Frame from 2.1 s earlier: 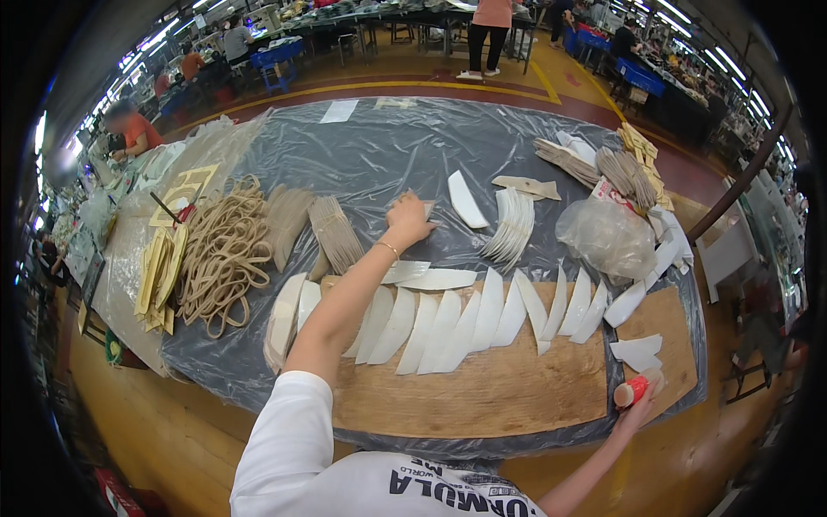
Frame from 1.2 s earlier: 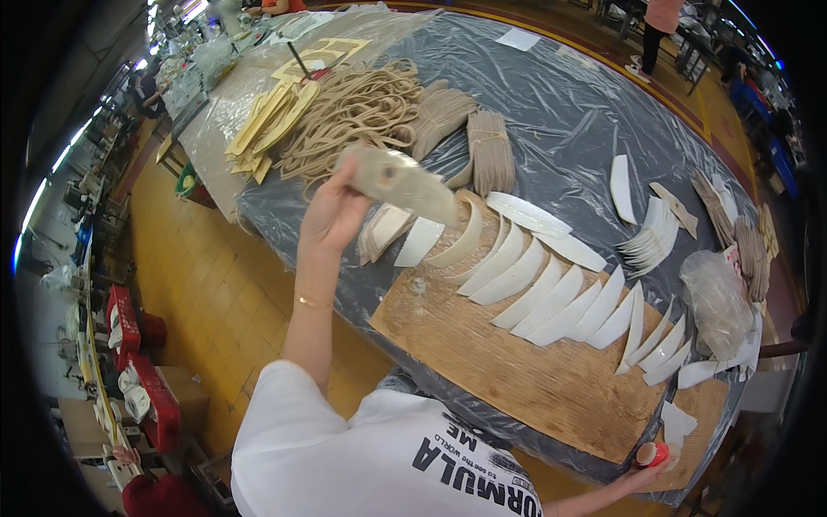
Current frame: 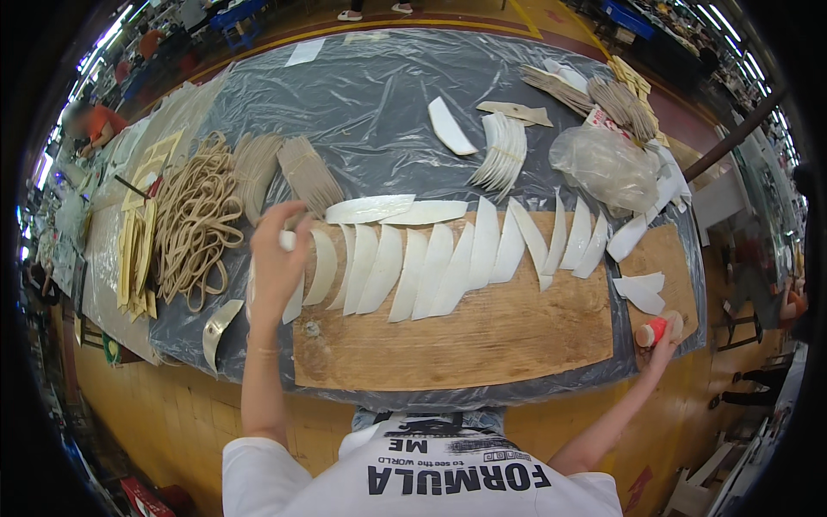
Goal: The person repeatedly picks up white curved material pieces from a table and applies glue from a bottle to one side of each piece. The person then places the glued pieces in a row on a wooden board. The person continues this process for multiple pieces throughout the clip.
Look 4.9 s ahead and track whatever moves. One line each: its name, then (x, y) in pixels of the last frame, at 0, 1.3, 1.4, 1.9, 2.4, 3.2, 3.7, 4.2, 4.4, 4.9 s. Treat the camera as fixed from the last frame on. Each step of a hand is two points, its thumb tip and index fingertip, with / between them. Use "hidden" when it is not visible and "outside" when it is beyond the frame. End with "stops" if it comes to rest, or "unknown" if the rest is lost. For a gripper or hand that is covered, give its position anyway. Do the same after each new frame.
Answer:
glue bottle with red cap: (659, 330) (660, 325) (660, 324) (660, 324) (663, 323) (656, 330) (661, 331) (672, 318) (698, 304) (711, 299)
shiny gold curved piece: (450, 128) (318, 260) (312, 266) (273, 306) (223, 336) (216, 333) stops
left hand: (306, 221)/(303, 209) (267, 209)/(296, 222) (263, 216)/(292, 230) (229, 249)/(253, 264) (222, 299)/(221, 301) (291, 263)/(295, 251) (491, 318)/(504, 307) (489, 361)/(493, 343) (419, 339)/(423, 324) (390, 336)/(393, 320)
right hand: (675, 315)/(666, 321) (677, 311)/(668, 315) (677, 310)/(668, 313) (670, 296)/(664, 299) (661, 280)/(658, 283) (669, 318)/(666, 321) (674, 319)/(674, 329) (686, 309)/(674, 306) (700, 303)/(703, 300) (702, 290)/(717, 307)

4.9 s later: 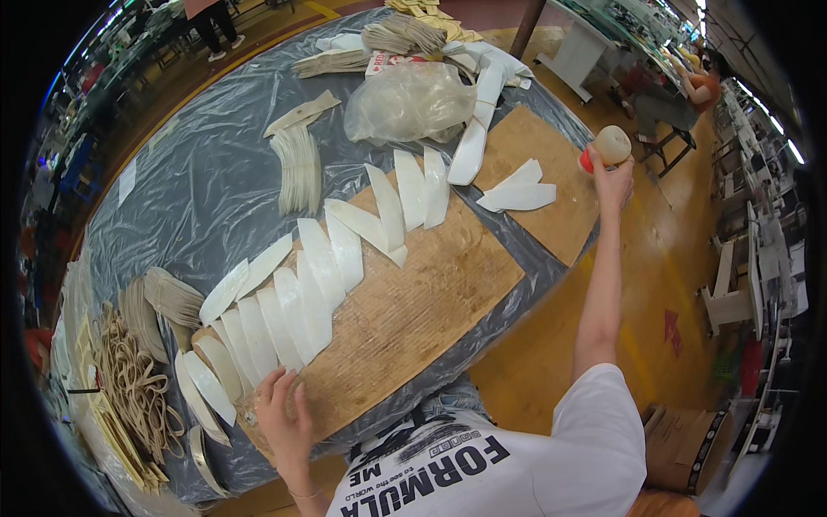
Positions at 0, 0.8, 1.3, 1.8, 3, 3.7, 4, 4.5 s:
glue bottle with red cap: (606, 150) (615, 166) stops
stack of beige-backed gold pieces: (196, 399) (196, 399) (200, 390) (210, 395) (237, 471) (267, 454) (240, 446) (178, 423)
left hand: (299, 391)/(293, 376) (304, 389)/(296, 377) (200, 397)/(186, 399) (210, 391)/(186, 384) (218, 483)/(210, 437) (249, 461)/(244, 431) (232, 450)/(229, 436) (176, 421)/(155, 419)
right hand: (590, 147)/(620, 152) (616, 172)/(644, 176) (460, 194)/(463, 179) (398, 226)/(400, 209) (361, 403)/(344, 381) (374, 383)/(358, 355) (493, 241)/(506, 220) (423, 183)/(436, 155)

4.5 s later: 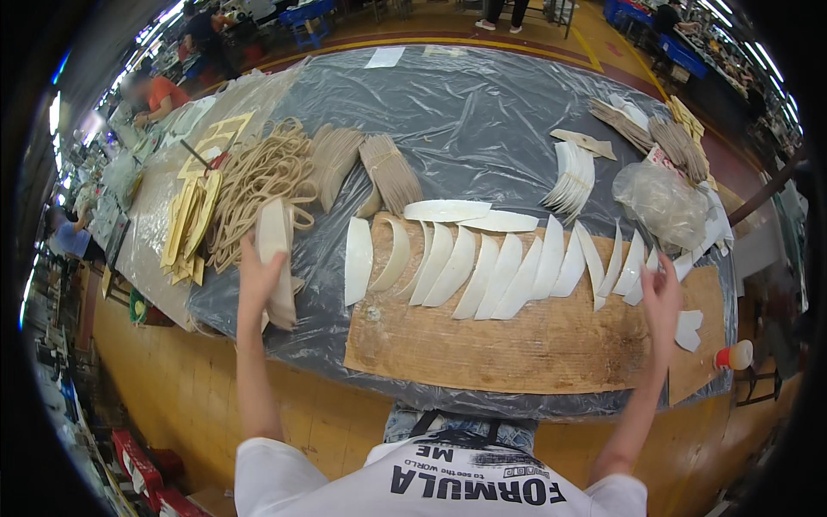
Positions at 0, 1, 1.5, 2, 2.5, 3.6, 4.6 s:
stack of beige-backed gold pieces: (275, 258) (301, 230) stops
bundle of tan pieces: (390, 172) (388, 174) (386, 129) stops
fanned stack of white pieces: (571, 178) (604, 143) (611, 143) stops
large wooden board: (501, 310) (501, 310) (501, 310) (501, 310) (508, 313) (484, 295) (517, 248)
white curved piece: (358, 260) (358, 260) (358, 260) (358, 260) (367, 254) (373, 237) hidden
left hand: (279, 256)/(257, 237) (405, 175)/(363, 131) (401, 138)/(398, 100) (327, 250)/(329, 261) (352, 245)/(357, 272) (348, 226)/(372, 243) (418, 237)/(422, 218)
right hand: (643, 269)/(658, 256) (598, 148)/(620, 129) (656, 261)/(665, 244) (649, 346)/(653, 344) (650, 334)/(650, 336) (657, 328)/(656, 322) (675, 343)/(694, 343)

